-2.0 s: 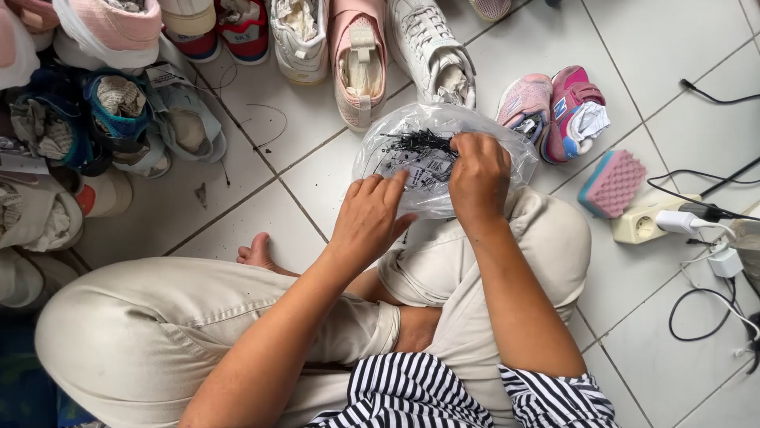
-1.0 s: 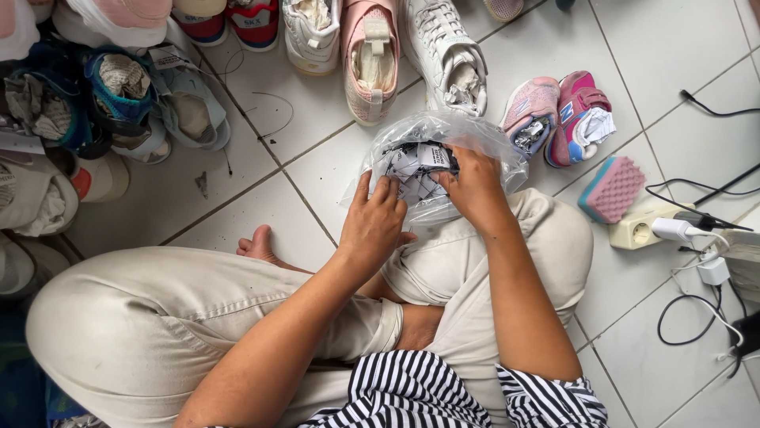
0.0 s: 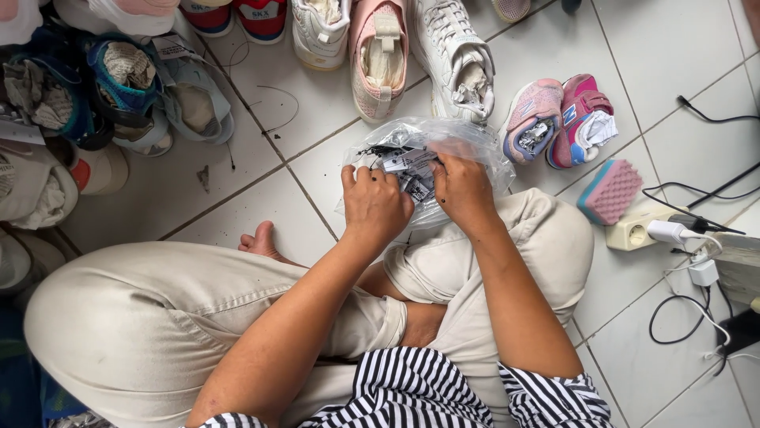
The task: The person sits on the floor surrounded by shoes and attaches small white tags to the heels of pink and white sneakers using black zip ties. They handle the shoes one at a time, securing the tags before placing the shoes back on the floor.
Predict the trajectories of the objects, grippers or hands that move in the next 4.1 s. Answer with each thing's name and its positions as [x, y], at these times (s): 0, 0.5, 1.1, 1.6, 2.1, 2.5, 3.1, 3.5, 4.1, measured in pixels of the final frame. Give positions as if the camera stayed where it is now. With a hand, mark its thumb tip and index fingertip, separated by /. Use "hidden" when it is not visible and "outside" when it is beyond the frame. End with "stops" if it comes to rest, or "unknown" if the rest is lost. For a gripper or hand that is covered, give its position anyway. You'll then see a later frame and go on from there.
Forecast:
bundle of black zip ties: [389, 150] [389, 150] [389, 150] [424, 165] [426, 163] [423, 162] [438, 163] [424, 158] [409, 157]
white printed tag: hidden [426, 179] [420, 183] [437, 190] [440, 191] [437, 193] [444, 187] [447, 187] [416, 222]
left hand: [403, 193]/[389, 186] [410, 187]/[410, 192] [410, 188]/[408, 191] [424, 192]/[420, 190] [421, 190]/[406, 180] [429, 195]/[419, 177] [398, 170]/[395, 159] [400, 182]/[406, 155] [401, 179]/[408, 162]
right hand: [431, 160]/[429, 145] [445, 150]/[456, 155] [439, 219]/[429, 157] [441, 162]/[439, 178] [443, 156]/[439, 172] [439, 159]/[434, 169] [452, 151]/[439, 161] [451, 148]/[441, 162] [437, 161]/[430, 162]

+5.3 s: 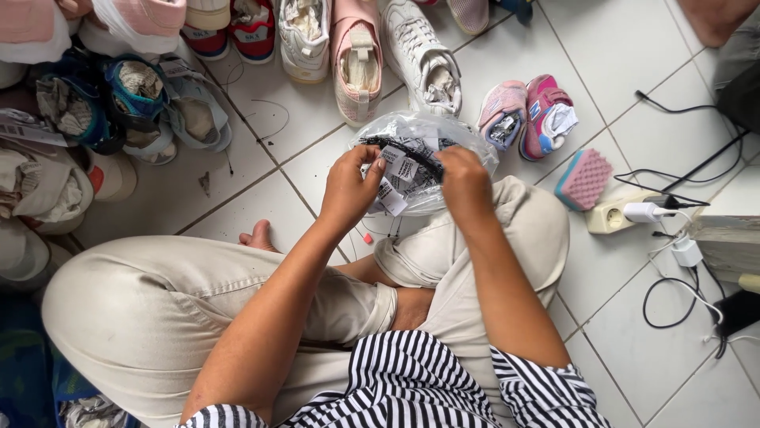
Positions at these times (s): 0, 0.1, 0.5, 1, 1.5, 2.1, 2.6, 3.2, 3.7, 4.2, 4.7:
bundle of black zip ties: [406, 151] [396, 154] stops
white printed tag: [398, 163] [397, 173] hidden hidden hidden [400, 166] [408, 185] [401, 195] [405, 217] [369, 247] [332, 263]
single black zip tie: hidden hidden hidden [450, 152] [521, 136] [454, 169] [408, 209] [398, 222] [403, 240] hidden hidden
left hand: [380, 160]/[381, 160] [379, 170]/[380, 169] [395, 205]/[395, 198] [385, 194]/[381, 185] [382, 190]/[380, 181] [390, 170]/[389, 172] [404, 190]/[409, 183] [397, 187]/[399, 197] [407, 212]/[410, 222] [365, 239]/[368, 245] [330, 254]/[338, 257]
right hand: [451, 161]/[436, 153] [428, 165]/[422, 160] [418, 172]/[421, 167] [470, 151]/[461, 149] [544, 144]/[541, 132] [469, 159]/[466, 152] [425, 177]/[418, 178] [413, 182]/[408, 188] [421, 202]/[415, 214] [395, 233]/[384, 241] [345, 239]/[339, 248]

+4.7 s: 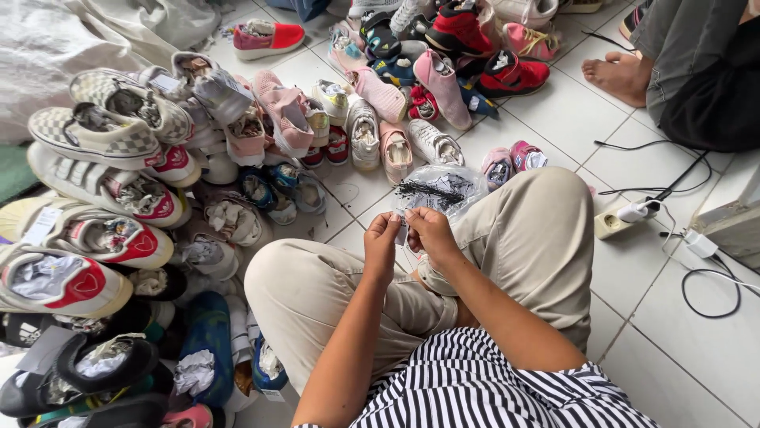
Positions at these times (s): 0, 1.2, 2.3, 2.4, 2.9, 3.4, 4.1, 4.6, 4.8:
white printed tag: [401, 226] [376, 220] [415, 226] [421, 227] [433, 239] [426, 243] [416, 236] [422, 233] [429, 232]
single black zip tie: hidden hidden hidden hidden hidden [436, 252] [433, 251] [440, 235] [442, 233]
left hand: [399, 215]/[404, 219] [375, 209]/[377, 214] [418, 223]/[418, 227] [424, 229]/[420, 234] [436, 231]/[432, 237] [428, 233]/[426, 238] [411, 230]/[414, 232] [419, 226]/[423, 227] [427, 226]/[429, 226]
right hand: [407, 212]/[404, 219] [379, 207]/[378, 214] [423, 226]/[419, 228] [429, 229]/[424, 231] [441, 233]/[436, 232] [443, 234]/[436, 231] [440, 235]/[439, 238] [449, 227]/[446, 228] [451, 223]/[449, 224]

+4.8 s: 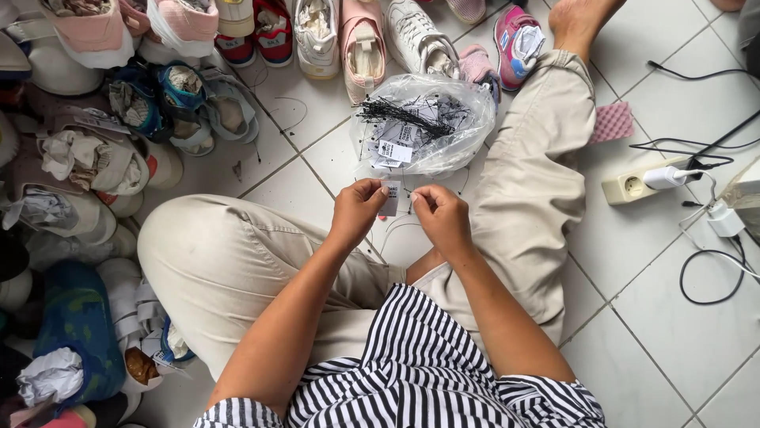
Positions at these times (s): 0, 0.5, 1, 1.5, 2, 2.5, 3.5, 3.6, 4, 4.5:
white printed tag: [388, 199] [393, 202] [396, 206] [393, 207] [394, 207] [396, 206] [392, 222] [397, 224] [415, 193] [413, 198]
single black zip tie: [404, 204] [395, 221] [392, 225] [391, 224] [401, 209] [396, 204] [390, 209] [394, 209] [419, 181] [420, 186]
left hand: [385, 191]/[389, 189] [392, 198]/[393, 195] [386, 191]/[393, 197] [390, 191]/[394, 192] [399, 198]/[401, 195] [394, 191]/[399, 191] [391, 202]/[390, 211] [375, 189]/[379, 195] [381, 214]/[358, 209] [388, 234]/[382, 218]
right hand: [418, 192]/[415, 193] [408, 196]/[408, 197] [410, 200]/[407, 205] [408, 205]/[405, 211] [410, 200]/[405, 205] [403, 195]/[412, 184] [400, 209]/[398, 206] [403, 208]/[402, 206] [429, 181]/[426, 180] [427, 183]/[425, 184]

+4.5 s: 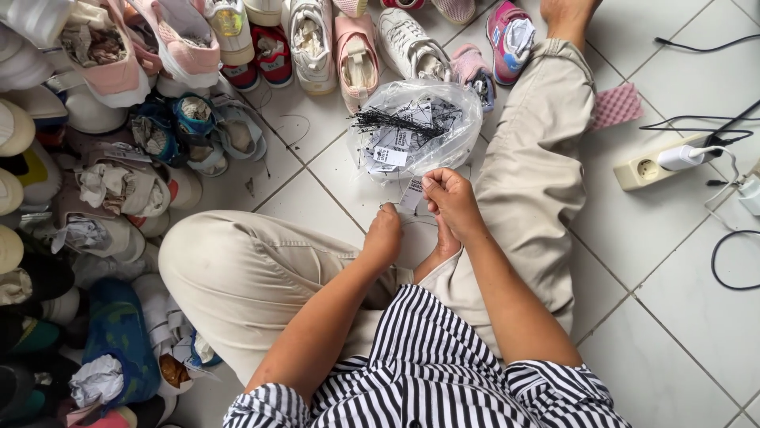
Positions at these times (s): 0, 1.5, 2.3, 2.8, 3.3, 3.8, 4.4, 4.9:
white printed tag: [412, 195] [332, 113] hidden hidden hidden hidden hidden hidden
pink mesh slip-on sneaker: [452, 8] outside outside outside outside [334, 70] [369, 136] [361, 132]
pink mesh slip-on sneaker: [350, 6] [350, 6] [350, 6] outside outside [437, 163] [409, 180] [408, 172]
left hand: [396, 232]/[389, 217] [332, 87]/[348, 90] [293, 58]/[309, 85] [258, 27]/[276, 57] [237, 30]/[257, 58] [299, 125]/[330, 135] [346, 178]/[361, 200] [323, 182]/[328, 175]
right hand: [425, 179]/[423, 180] outside [318, 30]/[289, 17] outside outside [441, 92]/[444, 78] [416, 125]/[418, 109] [423, 183]/[425, 164]

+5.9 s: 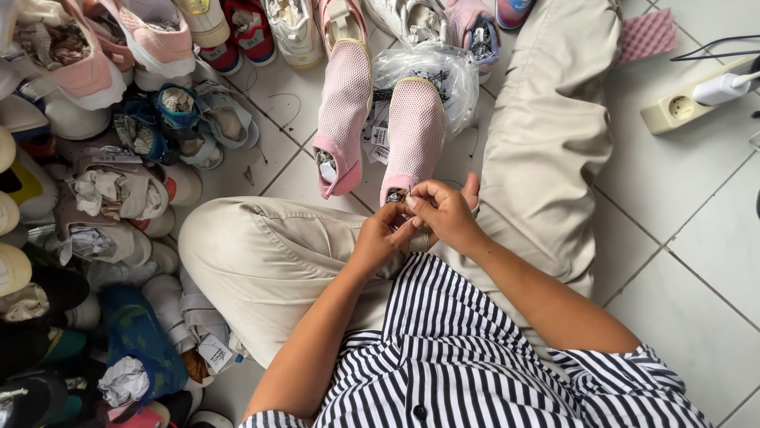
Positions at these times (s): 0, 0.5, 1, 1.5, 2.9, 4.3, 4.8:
white printed tag: hidden [402, 240] [430, 237] [436, 256] [396, 245] [406, 179] [404, 178]
pink mesh slip-on sneaker: [412, 145] [412, 144] [412, 147] [413, 151] [390, 123] [396, 62] [394, 61]
left hand: [421, 222]/[416, 214] [377, 200]/[401, 199] [394, 224]/[393, 199] [397, 238]/[380, 231] [376, 235]/[367, 239] [382, 146]/[388, 145] [376, 140]/[378, 142]
right hand: [409, 199]/[408, 195] [416, 187]/[415, 186] [417, 192]/[415, 190] [414, 225]/[417, 228] [405, 231]/[401, 233] [399, 146]/[401, 148] [394, 153]/[394, 147]

